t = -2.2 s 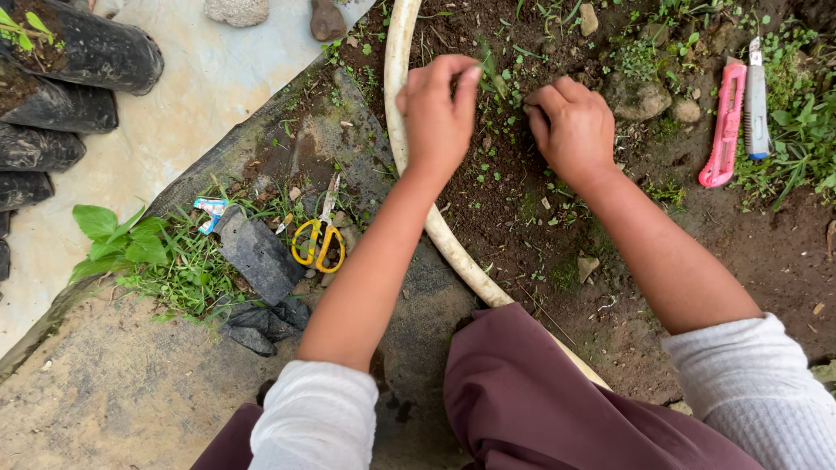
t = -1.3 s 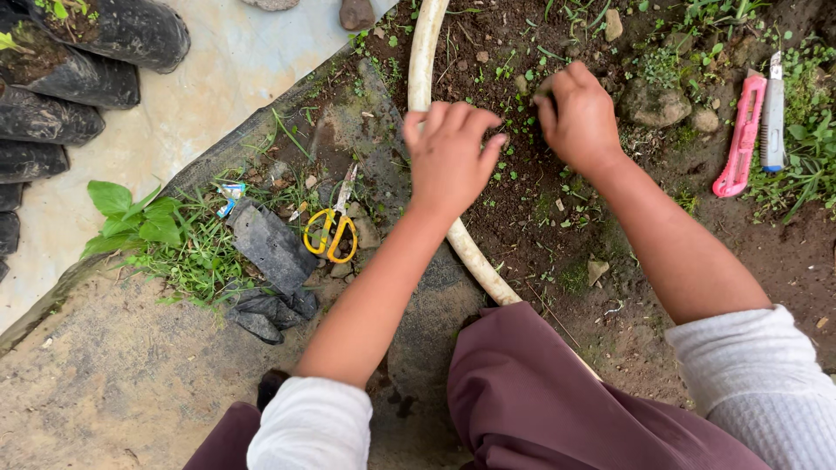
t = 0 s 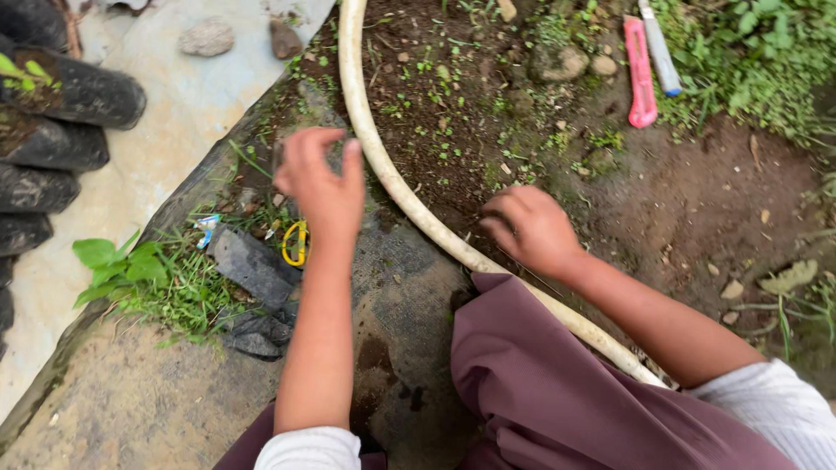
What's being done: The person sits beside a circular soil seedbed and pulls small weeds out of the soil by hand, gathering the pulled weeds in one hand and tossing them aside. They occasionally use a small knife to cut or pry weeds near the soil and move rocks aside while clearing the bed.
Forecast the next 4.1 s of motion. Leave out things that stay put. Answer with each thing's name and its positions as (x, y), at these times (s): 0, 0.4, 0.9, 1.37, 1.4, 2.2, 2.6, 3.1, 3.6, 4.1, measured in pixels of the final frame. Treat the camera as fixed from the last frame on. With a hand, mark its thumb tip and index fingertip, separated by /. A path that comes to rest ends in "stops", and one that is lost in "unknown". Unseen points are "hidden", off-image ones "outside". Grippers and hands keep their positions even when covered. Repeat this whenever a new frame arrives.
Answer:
left hand: (354, 147)/(338, 140) (520, 186)/(518, 179) (487, 155)/(479, 154) (514, 92)/(513, 65) (520, 87)/(519, 56) (533, 74)/(540, 25) (522, 76)/(529, 34) (526, 74)/(531, 26) (533, 66)/(534, 21) (527, 71)/(527, 27)
right hand: (487, 224)/(490, 208) (551, 239)/(540, 218) (650, 173)/(658, 160) (604, 71)/(627, 35) (604, 71)/(626, 35) (591, 86)/(612, 53) (605, 77)/(627, 38) (719, 194)/(724, 188) outside (766, 93)/(753, 87)

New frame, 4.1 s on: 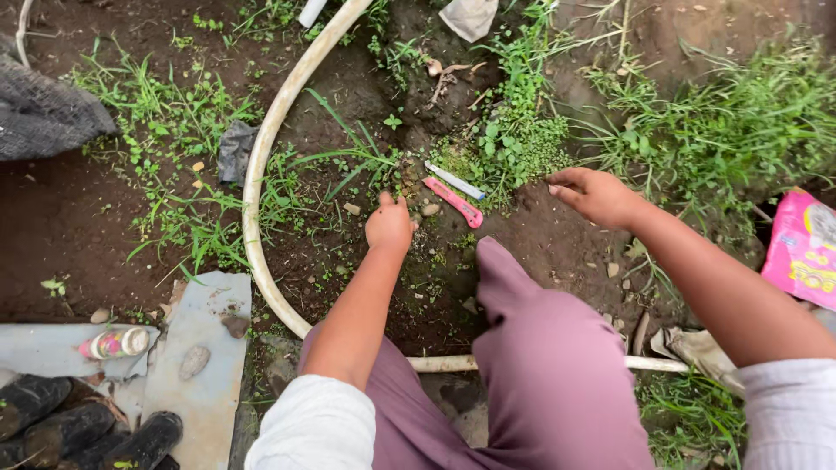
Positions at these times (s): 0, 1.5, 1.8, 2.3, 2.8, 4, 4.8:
bunch of leafy weeds and grass: hidden (499, 141) (485, 145) (469, 116) (477, 103) (510, 94) (467, 113)
left hand: (415, 227)/(397, 200) (490, 157)/(487, 145) (483, 156)/(479, 149) (474, 122)/(482, 120) (473, 103)/(481, 112) (519, 105)/(518, 98) (480, 121)/(483, 120)
right hand: (551, 194)/(547, 180) (521, 166)/(517, 154) (533, 145)/(538, 141) (500, 146)/(502, 127) (534, 78)/(542, 61) (538, 84)/(535, 74) (542, 62)/(546, 61)

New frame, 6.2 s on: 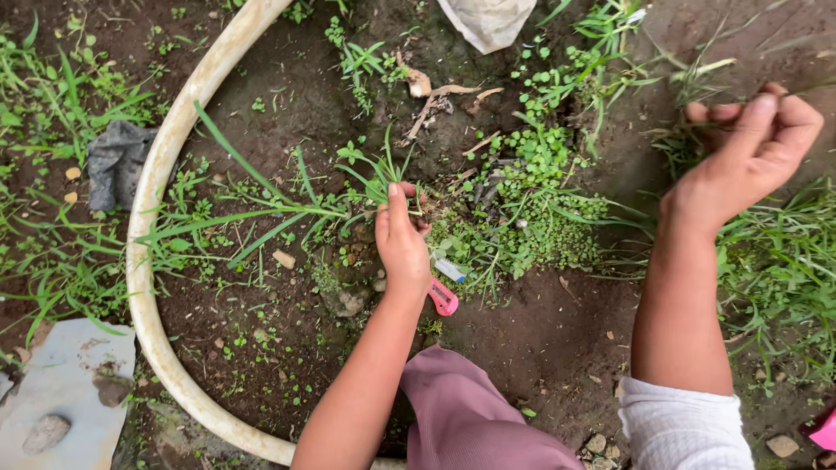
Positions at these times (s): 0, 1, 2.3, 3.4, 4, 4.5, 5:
bunch of leafy weeds and grass: (388, 180) (376, 212) (466, 188) (484, 179) (439, 207) (424, 206) (431, 205)
grey crumpled scrap: (491, 187) (491, 187) (491, 187) (491, 187) (491, 187) (534, 132) (545, 138)
left hand: (391, 190)/(415, 193) (388, 214)/(407, 214) (480, 203)/(493, 204) (520, 201)/(490, 184) (445, 206)/(470, 202) (434, 211)/(456, 207) (442, 210)/(464, 207)
right hand: (766, 99)/(768, 102) (536, 186)/(541, 172) (546, 184)/(552, 185) (613, 157)/(615, 166) (535, 179)/(558, 142) (593, 137)/(595, 146) (565, 173)/(566, 166)

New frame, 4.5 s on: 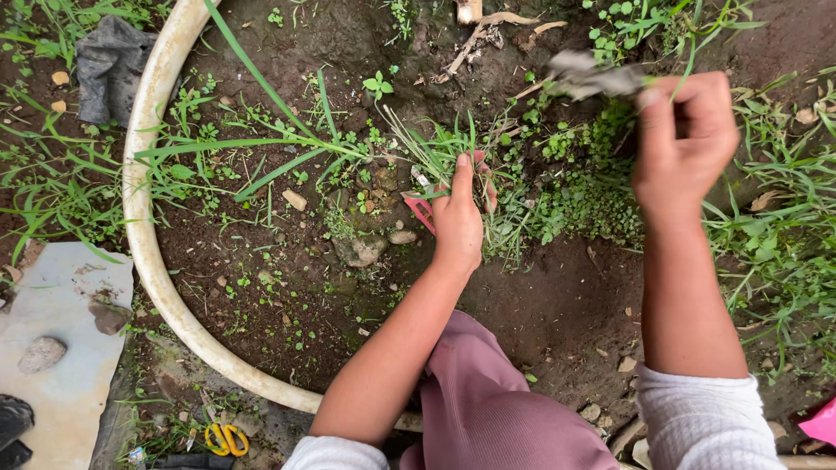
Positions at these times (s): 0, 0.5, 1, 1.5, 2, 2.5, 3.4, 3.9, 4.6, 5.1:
grey utility knife with blue end: (423, 180) (423, 180) (423, 180) (423, 180) (423, 180) (423, 180) (423, 180) (423, 180) (395, 280) (562, 227)
pink utility knife: (422, 213) (422, 213) (422, 213) (422, 213) (422, 213) (422, 213) (422, 213) (422, 213) (422, 213) (417, 317)
bunch of leafy weeds and grass: (449, 154) (459, 153) (466, 163) (360, 172) (298, 188) (251, 251) (240, 261) outside outside outside
grey crumpled scrap: (590, 77) (602, 85) (477, 216) (392, 220) (347, 235) (302, 266) (337, 286) (173, 447) hidden hidden
left hand: (460, 160)/(483, 158) (469, 159)/(493, 159) (485, 175)/(500, 186) (388, 172)/(412, 170) (339, 183)/(365, 176) (291, 225)/(308, 211) (294, 228)/(330, 209) outside (347, 264)/(340, 260) (457, 242)/(448, 230)
right hand: (654, 91)/(654, 102) (613, 131)/(617, 122) (528, 221)/(535, 183) (536, 214)/(529, 207) (549, 202)/(555, 203) (556, 187)/(561, 192) (332, 280)/(296, 263) (240, 404)/(228, 385) (464, 209)/(462, 184) (608, 186)/(594, 162)

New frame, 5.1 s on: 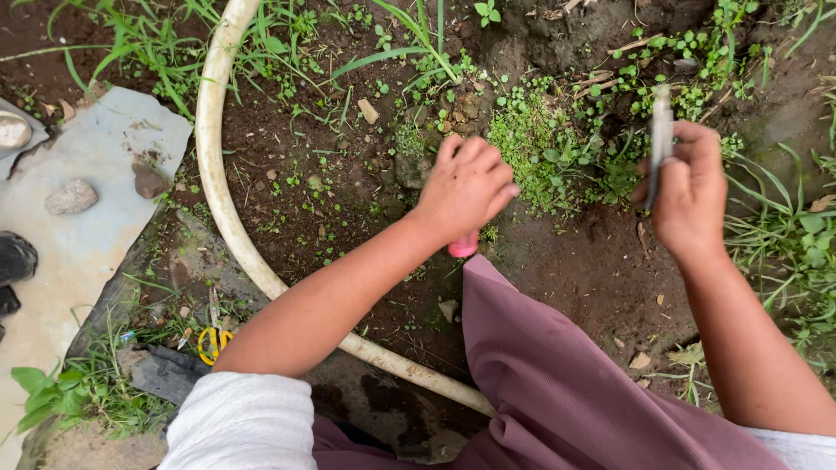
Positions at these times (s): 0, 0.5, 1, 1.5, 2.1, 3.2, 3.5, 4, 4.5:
grey utility knife with blue end: (660, 144) (503, 97) (497, 94) (503, 99) (496, 96) (652, 109) (620, 183) (602, 197) (584, 191)
pink utility knife: (464, 240) (463, 216) stops
long-bladed grass weed: (428, 50) (373, 81) (368, 83) (368, 83) (370, 84) (427, 70) (445, 163) (462, 157) (460, 157)
left hand: (507, 192)/(500, 180) (453, 87)/(443, 83) (453, 84)/(444, 82) (455, 85)/(446, 86) (454, 81)/(443, 81) (456, 74)/(435, 66) (576, 187)/(561, 130) (560, 156)/(546, 138) (564, 153)/(538, 141)
right hand: (673, 162)/(664, 137) (514, 114)/(515, 84) (513, 111)/(506, 85) (529, 117)/(519, 92) (523, 105)/(508, 86) (669, 134)/(659, 109) (640, 205)/(630, 188) (606, 221)/(608, 190) (590, 208)/(586, 178)

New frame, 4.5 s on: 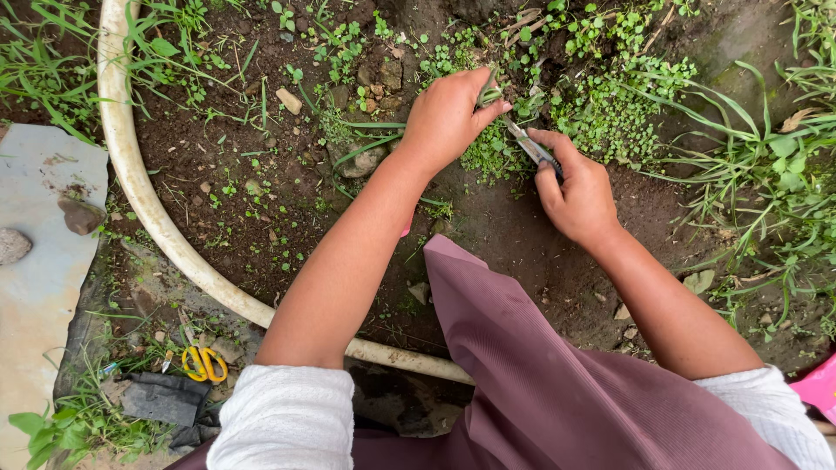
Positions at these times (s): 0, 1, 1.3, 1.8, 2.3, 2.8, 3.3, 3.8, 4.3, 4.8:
grey utility knife with blue end: (532, 148) (520, 162) (519, 175) (534, 110) (537, 126) (570, 166) (529, 114) (585, 82) (591, 101) (555, 139)
long-bladed grass weed: (385, 134) (380, 136) (377, 136) (371, 135) (367, 134) (377, 95) (390, 145) (408, 142) (416, 141) (404, 143)
left hand: (508, 107)/(480, 98) (505, 101)/(484, 78) (501, 89)/(485, 86) (496, 80)/(486, 67) (496, 86)/(484, 76) (392, 74)/(404, 89) (498, 115)/(475, 111) (532, 117)/(519, 92) (538, 137)/(533, 116) (510, 147)/(506, 124)
right hand: (545, 163)/(536, 131) (538, 174)/(517, 152) (539, 178)/(516, 160) (547, 131)/(541, 98) (552, 138)/(535, 108) (578, 178)/(579, 158) (531, 124)/(533, 97) (550, 105)/(553, 100) (554, 121)/(559, 103) (567, 154)/(563, 137)

